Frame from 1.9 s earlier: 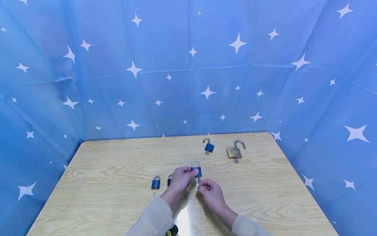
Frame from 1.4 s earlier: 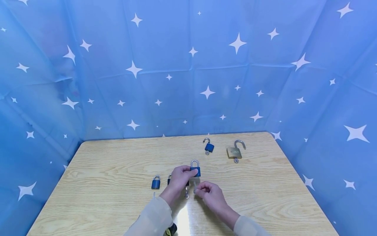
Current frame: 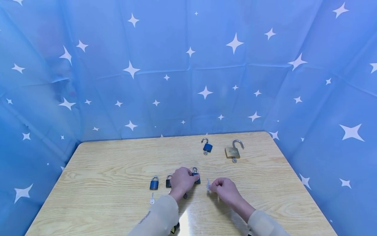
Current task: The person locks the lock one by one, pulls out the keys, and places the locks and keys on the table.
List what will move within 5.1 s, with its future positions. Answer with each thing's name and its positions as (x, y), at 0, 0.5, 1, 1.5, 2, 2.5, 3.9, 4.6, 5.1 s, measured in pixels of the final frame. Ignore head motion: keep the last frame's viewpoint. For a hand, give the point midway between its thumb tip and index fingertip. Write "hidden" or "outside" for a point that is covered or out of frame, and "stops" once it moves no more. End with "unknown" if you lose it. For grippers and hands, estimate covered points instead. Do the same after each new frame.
small silver key: (209, 186) (208, 187) (207, 188) (205, 189) (200, 192) (198, 194) stops
left hand: (200, 179) (200, 179) (200, 181) (197, 174) (184, 172) (182, 175) (183, 178) (187, 178) (190, 179)
right hand: (216, 189) (215, 190) (214, 191) (212, 192) (208, 195) (206, 197) (207, 197) (212, 182) (215, 163)

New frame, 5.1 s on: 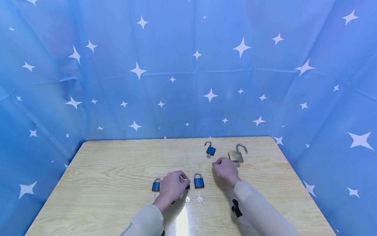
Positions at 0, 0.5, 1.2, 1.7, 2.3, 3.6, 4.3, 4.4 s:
blue padlock: (211, 151) (211, 150) (211, 150) (210, 151) (209, 156) (198, 173) (197, 177) (196, 178)
small silver key: (209, 156) (209, 156) (208, 155) (208, 157) (208, 163) (198, 182) (197, 187) (196, 188)
left hand: (193, 181) (192, 181) (192, 182) (190, 182) (190, 181) (191, 163) (197, 162) (197, 163)
right hand: (218, 167) (220, 156) (216, 152) (215, 153) (216, 158) (202, 173) (199, 178) (199, 178)

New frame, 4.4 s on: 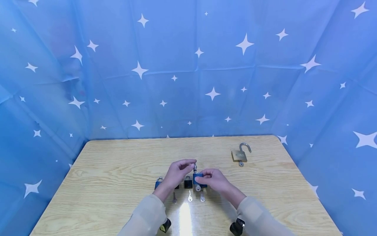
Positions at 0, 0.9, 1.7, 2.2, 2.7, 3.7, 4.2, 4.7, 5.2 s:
small silver key: (198, 188) (199, 189) (201, 187) (202, 189) (200, 187) (204, 183) (202, 184) (202, 185) (202, 188)
left hand: (200, 163) (202, 166) (204, 167) (204, 170) (204, 167) (209, 185) (208, 184) (207, 186) (207, 190)
right hand: (201, 178) (203, 183) (203, 180) (203, 181) (202, 177) (207, 172) stops

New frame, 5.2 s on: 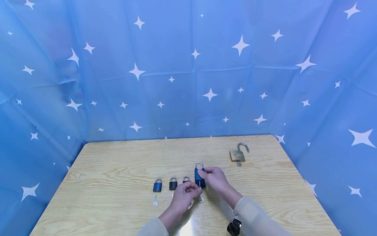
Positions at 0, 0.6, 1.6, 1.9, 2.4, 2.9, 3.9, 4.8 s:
blue padlock: (200, 173) (203, 172) (212, 178) stops
small silver key: (200, 189) (203, 192) (211, 198) (210, 198) (211, 198) (213, 197) stops
left hand: (205, 190) (208, 193) (216, 200) (216, 200) (216, 200) (217, 201) (219, 197) (216, 197)
right hand: (203, 172) (207, 171) (220, 179) (219, 181) (219, 181) (222, 179) (230, 179) (229, 179)

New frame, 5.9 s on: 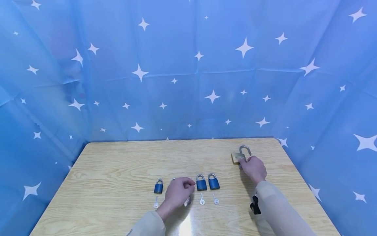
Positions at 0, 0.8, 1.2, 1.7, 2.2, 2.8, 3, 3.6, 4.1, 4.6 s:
large brass padlock with key: (239, 158) (238, 159) (237, 157) (236, 157) (230, 158) (208, 172) (203, 178) (197, 185) stops
left hand: (199, 187) (197, 189) (196, 189) (194, 188) (194, 182) (198, 165) (200, 160) (205, 163) (207, 165) (211, 165)
right hand: (248, 164) (242, 163) (242, 162) (240, 159) (235, 158) (212, 173) (205, 177) (201, 187) stops

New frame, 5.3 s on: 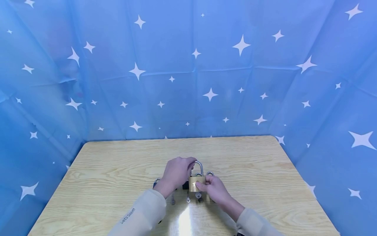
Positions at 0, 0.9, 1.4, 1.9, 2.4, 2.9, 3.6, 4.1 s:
left hand: (200, 163) (201, 165) (198, 168) (197, 169) (197, 173) (197, 171) (196, 167) (197, 165)

